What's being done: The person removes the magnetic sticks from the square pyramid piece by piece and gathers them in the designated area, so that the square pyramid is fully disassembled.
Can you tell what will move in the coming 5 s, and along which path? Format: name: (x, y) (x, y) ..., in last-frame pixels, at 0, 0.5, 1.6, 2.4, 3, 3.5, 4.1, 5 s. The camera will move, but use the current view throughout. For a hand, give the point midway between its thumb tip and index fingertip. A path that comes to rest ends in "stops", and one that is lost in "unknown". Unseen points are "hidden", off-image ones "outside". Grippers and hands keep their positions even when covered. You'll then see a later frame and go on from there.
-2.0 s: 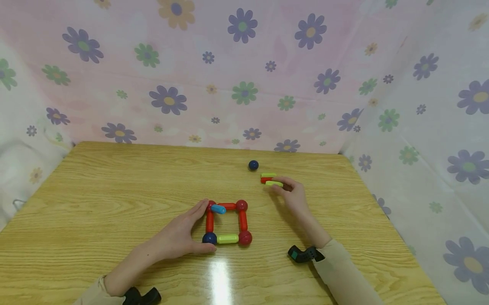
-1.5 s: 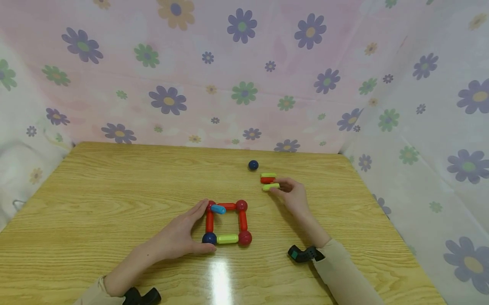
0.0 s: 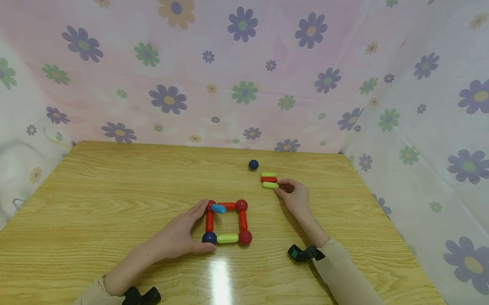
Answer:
right hand: (281, 186) (282, 186) (251, 186) (224, 204) (217, 211) (219, 212) (221, 210) (226, 208)

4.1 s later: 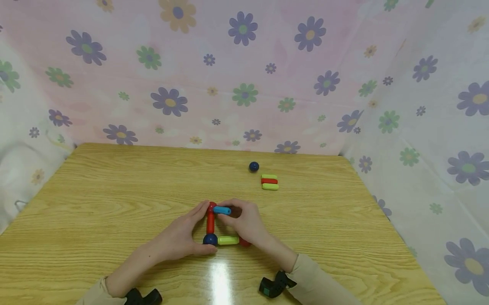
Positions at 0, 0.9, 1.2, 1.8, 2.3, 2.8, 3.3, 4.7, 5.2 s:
blue magnetic stick: (222, 210) (226, 207) (234, 201) (257, 198) (263, 194) (268, 191) stops
right hand: (221, 212) (227, 209) (235, 203) (260, 198) (267, 194) (273, 190) (278, 191) (281, 193) (282, 193)

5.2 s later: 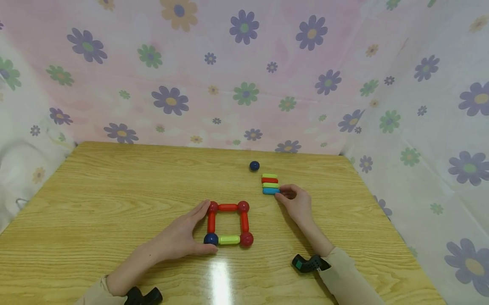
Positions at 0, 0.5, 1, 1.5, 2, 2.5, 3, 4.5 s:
red magnetic ball: (243, 207) (243, 207) (243, 207) (244, 206) (246, 206) (251, 208) (252, 209) (247, 184)
right hand: (282, 192) (271, 194) (244, 206) (239, 209) (241, 208) (252, 209) (253, 211) (249, 184)

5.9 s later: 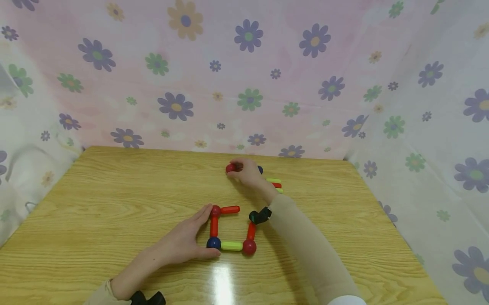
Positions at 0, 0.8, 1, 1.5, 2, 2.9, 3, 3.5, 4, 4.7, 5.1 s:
red magnetic stick: (251, 231) (251, 231) (251, 231) (251, 231) (251, 231) (251, 231) (252, 230) (255, 233) (264, 235) stops
right hand: (233, 168) (232, 168) (232, 167) (234, 166) (246, 196) (255, 229) (254, 231) (255, 237) (261, 242) stops

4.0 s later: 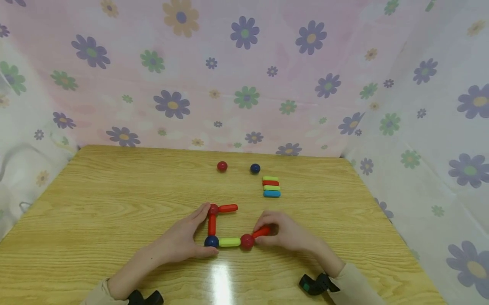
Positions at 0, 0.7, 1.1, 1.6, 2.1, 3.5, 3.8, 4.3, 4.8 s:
red magnetic stick: (261, 232) (262, 233) (263, 232) (267, 226) (275, 212) (281, 203) stops
right hand: (259, 240) (258, 240) (257, 238) (261, 231) (272, 213) (287, 203) (286, 203) (282, 200) (251, 220)

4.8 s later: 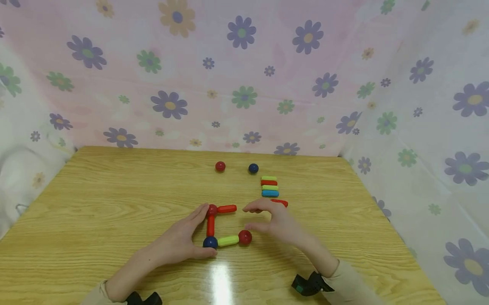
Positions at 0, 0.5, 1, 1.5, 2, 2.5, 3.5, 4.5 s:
red magnetic ball: (244, 237) (245, 237) (245, 239) (244, 239) (247, 235) (247, 231) (239, 190) (236, 180)
right hand: (249, 220) (245, 240) (242, 244) (242, 244) (242, 241) (243, 235) (239, 190) (235, 179)

